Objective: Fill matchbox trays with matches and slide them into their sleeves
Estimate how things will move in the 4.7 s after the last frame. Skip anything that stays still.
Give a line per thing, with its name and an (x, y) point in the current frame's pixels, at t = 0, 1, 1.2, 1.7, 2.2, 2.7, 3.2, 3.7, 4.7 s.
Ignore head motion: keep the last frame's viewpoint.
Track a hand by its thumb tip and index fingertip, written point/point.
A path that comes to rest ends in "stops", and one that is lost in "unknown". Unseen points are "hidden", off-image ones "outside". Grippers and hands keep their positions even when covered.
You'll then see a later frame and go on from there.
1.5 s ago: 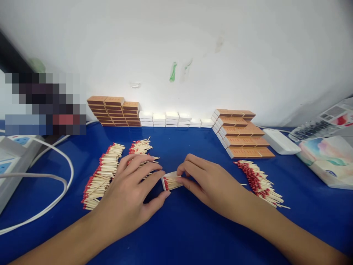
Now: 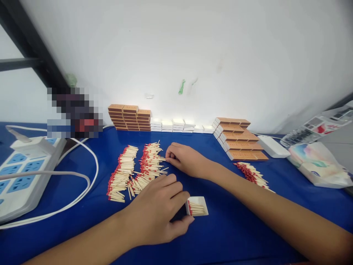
white matchbox tray: (197, 206) (185, 176) (185, 177) (185, 178) (184, 177) (188, 184) (186, 185) (184, 181) (200, 214)
few red-tipped matches: (163, 159) (199, 164) (200, 168) (197, 166) (190, 168) hidden hidden hidden hidden
few red-tipped matches: hidden hidden hidden hidden hidden (196, 162) (172, 163) (179, 162) hidden
left hand: (192, 213)/(192, 199) (179, 181)/(178, 174) (179, 182)/(179, 175) (180, 183)/(178, 177) (179, 182)/(178, 175) (182, 188)/(181, 181) (182, 189)/(182, 184) (178, 186)/(177, 182) (194, 223)/(193, 208)
right hand: (168, 158)/(169, 161) (203, 164)/(206, 167) (202, 172)/(207, 173) (198, 164)/(202, 168) (192, 168)/(194, 172) (197, 162)/(200, 165) (174, 160)/(177, 164) (179, 161)/(182, 164) (169, 165)/(170, 166)

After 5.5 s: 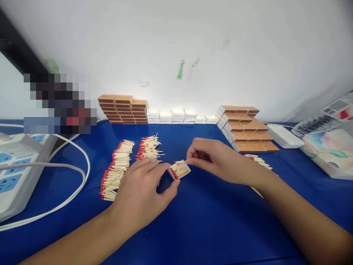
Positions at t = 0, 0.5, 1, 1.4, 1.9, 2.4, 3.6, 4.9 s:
white matchbox tray: (180, 170) (182, 173) (182, 176) (204, 215) (189, 186) (185, 176) (181, 171) (196, 197)
few red-tipped matches: (181, 163) (182, 168) (182, 175) hidden hidden hidden hidden hidden
few red-tipped matches: hidden hidden hidden (162, 166) (183, 157) (185, 157) (180, 170) hidden
left hand: (174, 176)/(171, 172) (177, 179)/(174, 173) (178, 183)/(175, 179) (196, 220)/(196, 204) (184, 193)/(182, 184) (179, 182)/(177, 174) (175, 177)/(173, 171) (188, 204)/(187, 192)
right hand: (187, 159)/(190, 163) (186, 167)/(189, 172) (185, 175)/(186, 179) (166, 167)/(168, 165) (186, 157)/(189, 161) (189, 157)/(191, 160) (183, 166)/(184, 169) (191, 154)/(192, 157)

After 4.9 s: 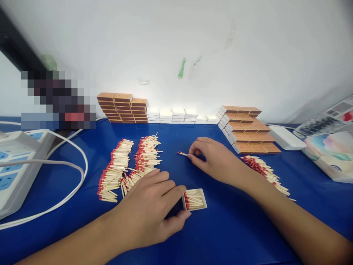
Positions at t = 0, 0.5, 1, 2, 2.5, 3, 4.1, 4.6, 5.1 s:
white matchbox tray: (195, 199) (184, 176) (180, 171) (188, 182) (188, 184) (190, 186) (194, 193) stops
few red-tipped matches: (184, 154) (184, 154) (179, 167) hidden hidden hidden hidden hidden hidden
few red-tipped matches: hidden hidden hidden (258, 192) (251, 191) (235, 186) hidden hidden hidden
left hand: (187, 206)/(186, 194) (179, 183)/(175, 173) (174, 176)/(172, 167) (181, 188)/(178, 178) (181, 189)/(180, 178) (183, 193)/(181, 182) (187, 201)/(185, 188) stops
right hand: (191, 155)/(192, 158) (189, 153)/(191, 157) (188, 163)/(186, 168) (272, 186)/(274, 192) (259, 197)/(261, 201) (240, 188)/(245, 195) (246, 187)/(241, 182) (246, 182)/(241, 180) (252, 176)/(250, 179)

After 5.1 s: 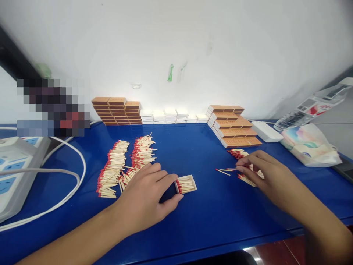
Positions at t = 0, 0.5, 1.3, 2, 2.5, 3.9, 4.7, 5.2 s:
red-tipped match: hidden (225, 172) (203, 178) hidden hidden hidden hidden hidden
few red-tipped matches: hidden hidden hidden (226, 169) (226, 169) (227, 185) (190, 187) hidden
right hand: (237, 166)/(236, 169) (233, 171)/(232, 175) (211, 178)/(210, 182) (248, 195)/(249, 191) (244, 195)/(246, 201) (233, 182)/(233, 187) (201, 187)/(201, 194) (256, 181)/(255, 185)

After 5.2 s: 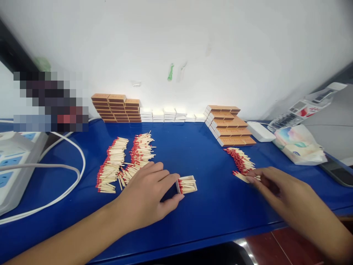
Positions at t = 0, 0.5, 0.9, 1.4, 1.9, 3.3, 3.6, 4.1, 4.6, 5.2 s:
few red-tipped matches: (240, 177) (239, 178) (237, 179) (236, 179) (233, 180) (185, 181) hidden hidden hidden hidden
few red-tipped matches: hidden hidden hidden hidden hidden hidden hidden (238, 178) (229, 179) (229, 179)
right hand: (249, 177)/(249, 181) (244, 181)/(246, 185) (241, 181)/(244, 186) (243, 184)/(241, 183) (236, 181)/(234, 183) (191, 180)/(192, 184) (201, 178)/(198, 179) (240, 184)/(242, 184) (232, 180)/(235, 186) (229, 179)/(232, 183)

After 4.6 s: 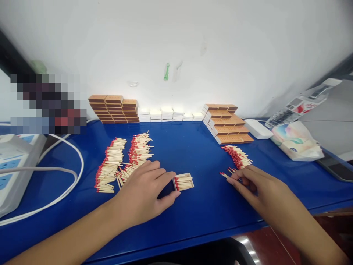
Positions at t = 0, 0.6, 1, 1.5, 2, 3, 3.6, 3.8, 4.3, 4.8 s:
few red-tipped matches: (227, 176) (227, 176) (226, 176) (207, 178) hidden hidden hidden hidden hidden hidden
few red-tipped matches: hidden hidden hidden hidden (231, 171) (223, 177) (219, 179) (210, 178) (184, 178) hidden
right hand: (229, 178)/(233, 183) (226, 176)/(229, 181) (225, 175)/(231, 183) (208, 175)/(210, 180) (228, 172)/(226, 172) (232, 174)/(233, 179) (223, 176)/(225, 183) (215, 174)/(216, 182) (190, 175)/(189, 181) (211, 169)/(208, 170)

